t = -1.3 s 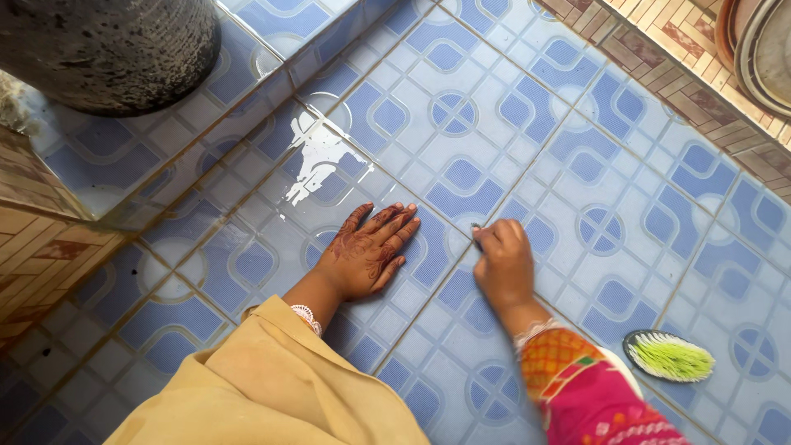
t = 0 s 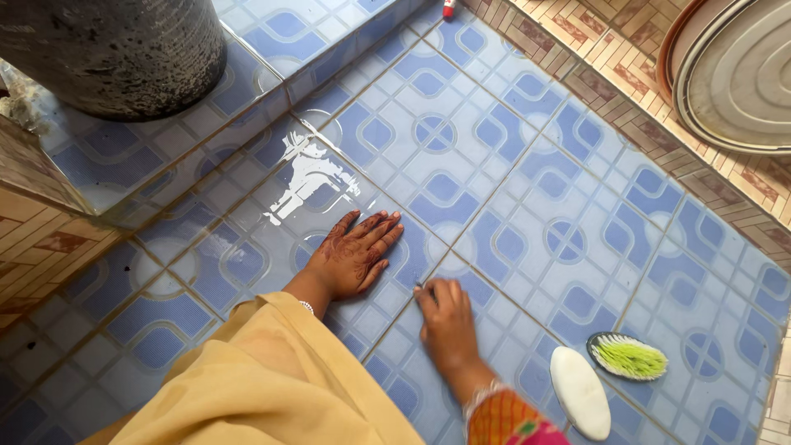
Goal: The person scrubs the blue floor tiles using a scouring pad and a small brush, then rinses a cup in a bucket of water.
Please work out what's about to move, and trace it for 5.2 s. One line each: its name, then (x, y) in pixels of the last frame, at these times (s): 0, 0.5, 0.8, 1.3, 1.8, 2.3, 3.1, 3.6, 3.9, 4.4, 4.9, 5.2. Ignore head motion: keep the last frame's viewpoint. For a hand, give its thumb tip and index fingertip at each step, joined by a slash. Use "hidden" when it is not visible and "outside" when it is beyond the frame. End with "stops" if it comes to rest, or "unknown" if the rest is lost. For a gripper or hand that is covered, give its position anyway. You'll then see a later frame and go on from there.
small dark scouring piece: (419, 287) (444, 253) (404, 286) (499, 252) (465, 271) (487, 271) (458, 248) (428, 253) (359, 332) (370, 321) (418, 287) (386, 323)
left hand: (382, 263)/(398, 226) (382, 260)/(400, 223) (385, 256)/(401, 220) (382, 255)/(397, 217) (384, 252)/(402, 214) (343, 292)/(393, 221) (344, 300)/(399, 219) (341, 297)/(395, 214) (336, 291)/(392, 212) (338, 298)/(393, 215) stops
right hand: (428, 310)/(417, 292) (458, 266)/(443, 257) (424, 292)/(413, 285) (503, 267)/(489, 260) (493, 276)/(482, 268) (487, 278)/(482, 271) (459, 264)/(455, 254) (432, 268)/(423, 259) (376, 352)/(362, 336) (385, 339)/(370, 328) (431, 306)/(419, 290) (397, 336)/(388, 327)

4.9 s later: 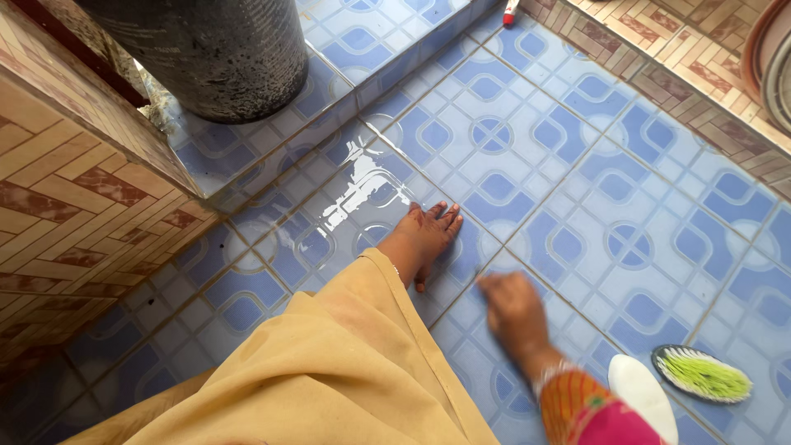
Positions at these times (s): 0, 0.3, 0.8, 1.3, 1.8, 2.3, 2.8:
small dark scouring piece: (480, 278) (450, 309) (475, 283) (499, 259) hidden hidden hidden
right hand: (492, 296)/(481, 281) (461, 322)/(452, 313) (440, 354)/(435, 344) (494, 278)/(494, 251) (604, 274)/(627, 254) (442, 274)/(454, 240) (582, 295)/(616, 277)

